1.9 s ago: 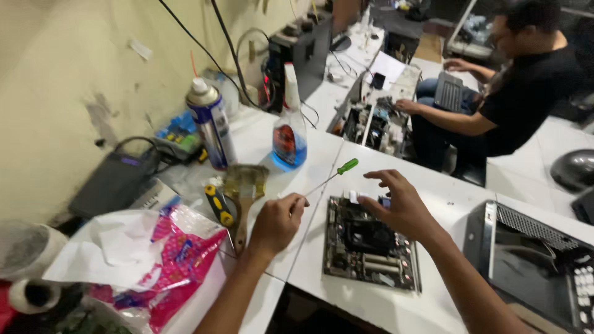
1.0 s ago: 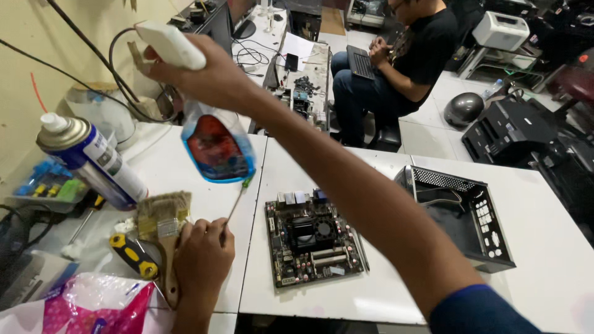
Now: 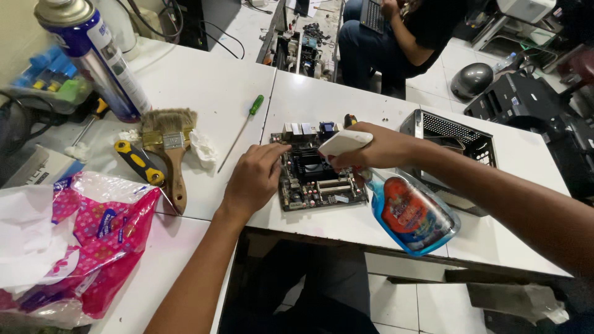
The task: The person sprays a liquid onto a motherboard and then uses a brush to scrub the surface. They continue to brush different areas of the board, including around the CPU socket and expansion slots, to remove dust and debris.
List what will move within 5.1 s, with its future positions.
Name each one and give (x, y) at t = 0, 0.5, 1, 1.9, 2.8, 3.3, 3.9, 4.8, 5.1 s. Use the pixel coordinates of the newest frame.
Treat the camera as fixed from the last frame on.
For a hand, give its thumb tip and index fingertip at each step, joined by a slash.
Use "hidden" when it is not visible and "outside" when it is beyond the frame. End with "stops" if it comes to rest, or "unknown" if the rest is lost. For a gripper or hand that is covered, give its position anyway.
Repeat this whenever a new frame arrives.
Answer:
spray bottle of blue cleaner: (404, 199) (376, 192) (375, 172) (401, 140) (419, 178) (413, 181) (394, 179) (391, 185) (397, 186)
motherboard: (317, 169) (310, 175) (309, 163) (317, 155) (315, 154) (310, 170) (312, 166) (304, 170) (300, 171)
left hand: (278, 162)/(291, 147) (281, 174)/(289, 143) (286, 167)/(284, 144) (280, 160)/(279, 138) (273, 152)/(275, 139) (270, 158)/(273, 141) (287, 161)/(277, 134) (306, 177)/(305, 166) (302, 179)/(304, 163)
right hand: (336, 156)/(332, 155) (318, 145)/(313, 146) (322, 150)/(308, 140) (379, 100)/(379, 81) (385, 144)/(392, 145) (363, 150)/(351, 133) (342, 158)/(343, 150) (326, 160)/(326, 162) (325, 165)/(328, 169)

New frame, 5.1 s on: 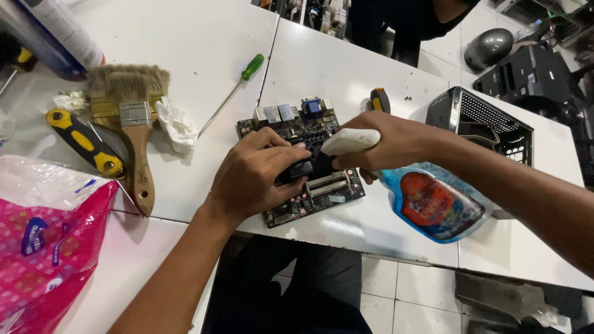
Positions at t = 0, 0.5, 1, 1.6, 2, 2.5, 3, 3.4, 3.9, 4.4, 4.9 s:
spray bottle of blue cleaner: (422, 193) (424, 189) (437, 178) (440, 186) (435, 184) (430, 225) (411, 241) (414, 223) (384, 191) (436, 135) (467, 222)
motherboard: (303, 165) (299, 167) (296, 166) (297, 167) (297, 167) (296, 165) (289, 171) (289, 171) (289, 171) (289, 171) (315, 171)
left hand: (304, 174)/(308, 154) (303, 172)/(309, 150) (302, 176)/(307, 150) (303, 174)/(310, 150) (306, 179)/(309, 150) (289, 150)/(285, 137) (254, 121)/(259, 108) (231, 114)/(241, 98) (226, 115)/(238, 97) (239, 122)/(255, 114) (305, 176)/(284, 106)
right hand: (336, 162)/(339, 165) (334, 157)/(340, 165) (343, 148)/(351, 154) (341, 155)/(353, 164) (347, 146)/(354, 153) (329, 204)/(331, 208) (313, 222)/(324, 223) (321, 188)/(311, 178) (275, 157)/(297, 165) (403, 91)/(366, 68) (479, 169)/(466, 152)

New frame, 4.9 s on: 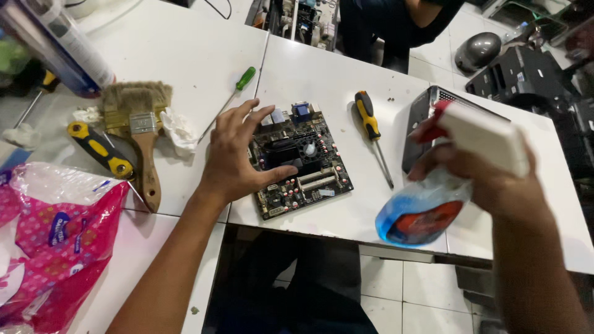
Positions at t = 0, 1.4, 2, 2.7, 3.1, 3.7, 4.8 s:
spray bottle of blue cleaner: (436, 199) (378, 252) (404, 202) (386, 221) (387, 226) (385, 280) (373, 242)
motherboard: (297, 160) (304, 177) stops
left hand: (294, 170)/(272, 110) (295, 196)/(278, 109) (294, 195)/(277, 111) (292, 199)/(266, 104) (281, 200)/(266, 107) (254, 143)/(254, 113) (249, 140)/(257, 120)
right hand: (441, 151)/(430, 138) (339, 179)/(347, 179) (336, 142)/(343, 146) (310, 151)/(318, 155) (310, 162)/(312, 165) (298, 225)/(311, 237) (296, 183)/(303, 190)

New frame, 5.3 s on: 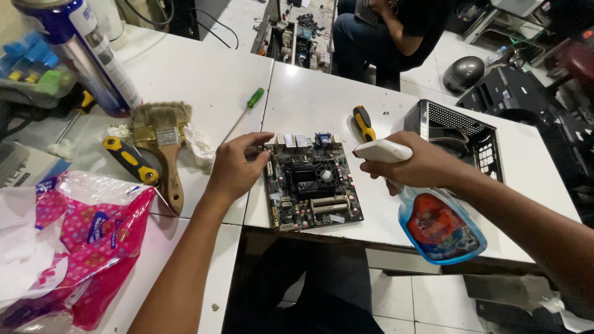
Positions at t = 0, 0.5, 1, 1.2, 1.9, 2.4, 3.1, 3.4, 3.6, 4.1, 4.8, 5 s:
spray bottle of blue cleaner: (432, 215) (437, 212) (444, 237) (447, 254) (438, 231) (304, 55) (192, 60) stops
small wooden paintbrush: (168, 149) (168, 149) (168, 149) (168, 149) (168, 149) (168, 149) (168, 149) (168, 149) (168, 149) (189, 123) (373, 197) (362, 202)
left hand: (267, 154)/(273, 136) (268, 154)/(276, 136) (270, 156)/(276, 138) (269, 155)/(276, 138) (268, 155)/(275, 138) (267, 152)/(271, 135) (264, 151)/(274, 139) (265, 151)/(271, 138) (264, 152)/(264, 142) (265, 151)/(268, 145) (310, 180)/(309, 175) (311, 179)/(310, 176)
right hand: (370, 168)/(371, 173) (371, 163)/(372, 167) (371, 201)/(373, 206) (363, 224)/(372, 229) (375, 187)/(373, 188) outside (184, 50)/(198, 28) (216, 111)/(213, 92) (201, 152)/(175, 142) (183, 121)/(171, 123) (369, 197)/(367, 196) (362, 203)/(361, 203)

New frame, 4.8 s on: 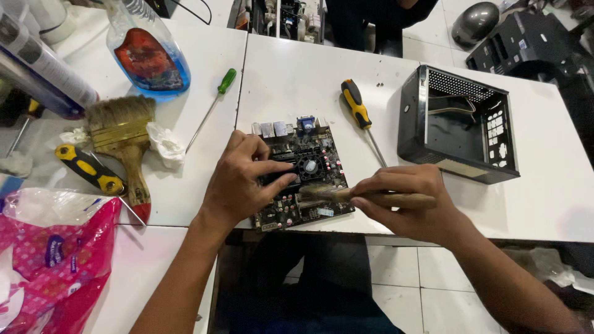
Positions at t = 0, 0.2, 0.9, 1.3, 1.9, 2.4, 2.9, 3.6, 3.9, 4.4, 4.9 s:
small wooden paintbrush: (357, 196) (345, 201) (370, 198) (381, 179) (374, 180) (366, 119) (362, 134) (346, 112) (342, 122) (350, 100) (357, 123)
left hand: (290, 174)/(289, 168) (290, 173)/(290, 169) (289, 173)/(288, 171) (296, 175)/(294, 156) (317, 207)/(321, 176) (314, 217)/(319, 171) (316, 220)/(322, 177) stops
right hand: (351, 197)/(350, 196) (344, 203)/(343, 204) (365, 201)/(365, 204) (376, 182)/(377, 183) (373, 168)/(390, 186) (365, 100)/(370, 123) (359, 129)/(360, 136) (338, 113)/(340, 117) (340, 126)/(335, 130) (339, 106)/(339, 109) (352, 113)/(344, 131)

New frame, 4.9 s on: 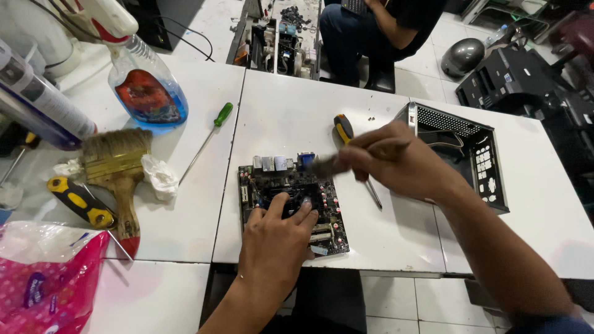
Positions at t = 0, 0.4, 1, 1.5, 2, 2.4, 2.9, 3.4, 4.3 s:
small wooden paintbrush: (348, 161) (311, 161) (309, 161) (321, 156) (280, 171) (277, 160) (279, 169) (250, 161) (305, 188)
left hand: (308, 252)/(314, 214) (311, 255)/(312, 215) (314, 258)/(313, 215) (297, 237)/(311, 212) (309, 236)/(312, 209) (311, 235)/(314, 210) (312, 231)/(313, 211) (314, 237)/(315, 211) (307, 239)/(313, 211)
right hand: (342, 153)/(335, 168) (302, 153)/(305, 176) (300, 150)/(307, 178) (310, 162)/(328, 160) (274, 182)/(269, 179) (273, 159)/(279, 173) (270, 155)/(285, 179) (243, 154)/(274, 170) (310, 196)/(302, 189)

